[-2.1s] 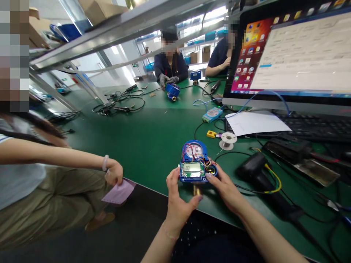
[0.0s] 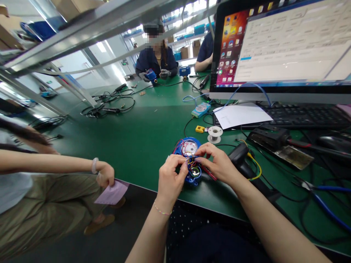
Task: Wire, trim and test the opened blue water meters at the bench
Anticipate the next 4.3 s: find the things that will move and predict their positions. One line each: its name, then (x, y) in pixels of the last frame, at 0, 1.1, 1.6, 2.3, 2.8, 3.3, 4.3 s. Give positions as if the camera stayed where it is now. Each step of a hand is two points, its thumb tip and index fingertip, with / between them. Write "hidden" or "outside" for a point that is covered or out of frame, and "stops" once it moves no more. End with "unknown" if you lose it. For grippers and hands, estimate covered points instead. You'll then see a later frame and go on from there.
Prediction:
red lighter: (210, 172) (210, 172) (210, 172) (207, 169) (223, 167) (218, 166) (199, 195)
left hand: (186, 162)/(188, 166) (190, 168)/(193, 170) (190, 170)/(192, 171) (192, 169)/(193, 170) (192, 171)/(194, 169) (197, 172)/(197, 170) (194, 170)/(196, 170)
right hand: (195, 159)/(193, 157) (195, 162)/(193, 164) (205, 156)/(199, 155) (215, 174)/(206, 158) (219, 163)/(213, 177) (211, 162)/(209, 163) (196, 201)/(186, 181)

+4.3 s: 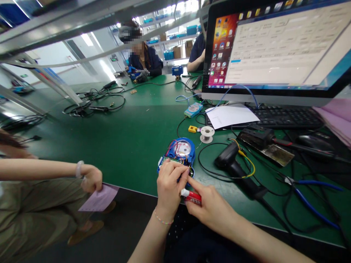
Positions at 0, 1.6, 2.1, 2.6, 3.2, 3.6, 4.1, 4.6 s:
red lighter: (192, 197) hidden hidden hidden (207, 176) (204, 178) stops

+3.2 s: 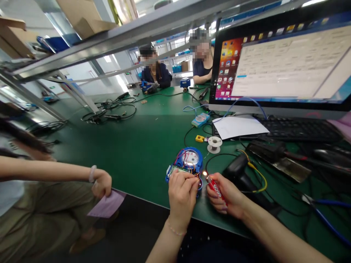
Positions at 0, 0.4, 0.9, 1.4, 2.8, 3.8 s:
right hand: (209, 177)/(217, 195) (204, 177)/(213, 195) (204, 176)/(213, 196) (203, 177)/(211, 195) (204, 173)/(211, 190) (204, 174)/(211, 190)

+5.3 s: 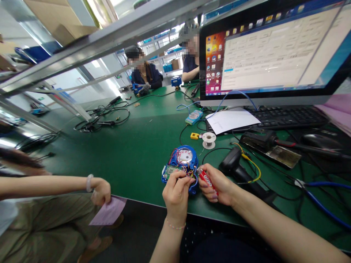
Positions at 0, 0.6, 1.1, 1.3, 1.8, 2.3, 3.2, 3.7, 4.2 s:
opened blue water meter: (182, 166) (181, 166) (181, 166) (181, 166) (181, 166) (181, 165) (181, 166) (181, 165) (176, 174)
red lighter: (207, 180) (207, 182) (206, 185) (206, 185) (206, 185) (209, 184) (203, 188) stops
left hand: (190, 179)/(191, 180) (191, 179)/(191, 180) (191, 179)/(191, 179) (191, 179)/(191, 179) (191, 179)/(191, 180) (191, 179)/(191, 179) (189, 173)/(192, 174) (169, 145)/(172, 145) (163, 153)/(169, 154)
right hand: (200, 168)/(206, 184) (200, 169)/(207, 187) (199, 173)/(207, 191) (199, 172)/(207, 191) (198, 170)/(206, 190) (203, 167)/(207, 189) (194, 167)/(192, 172) unknown

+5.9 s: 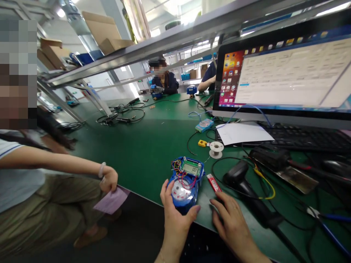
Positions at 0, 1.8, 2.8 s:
opened blue water meter: (186, 183) (180, 173) (180, 173)
black test cable with yellow wires and probe: (270, 186) (189, 229) (191, 195)
left hand: (194, 202)/(173, 183) (175, 190)/(179, 186) (185, 175)/(188, 176)

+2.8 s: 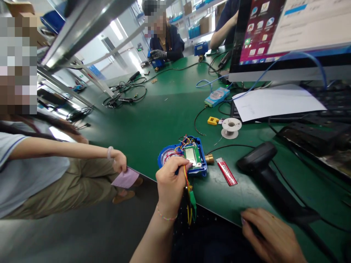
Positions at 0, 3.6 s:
right hand: (247, 220)/(242, 218) outside

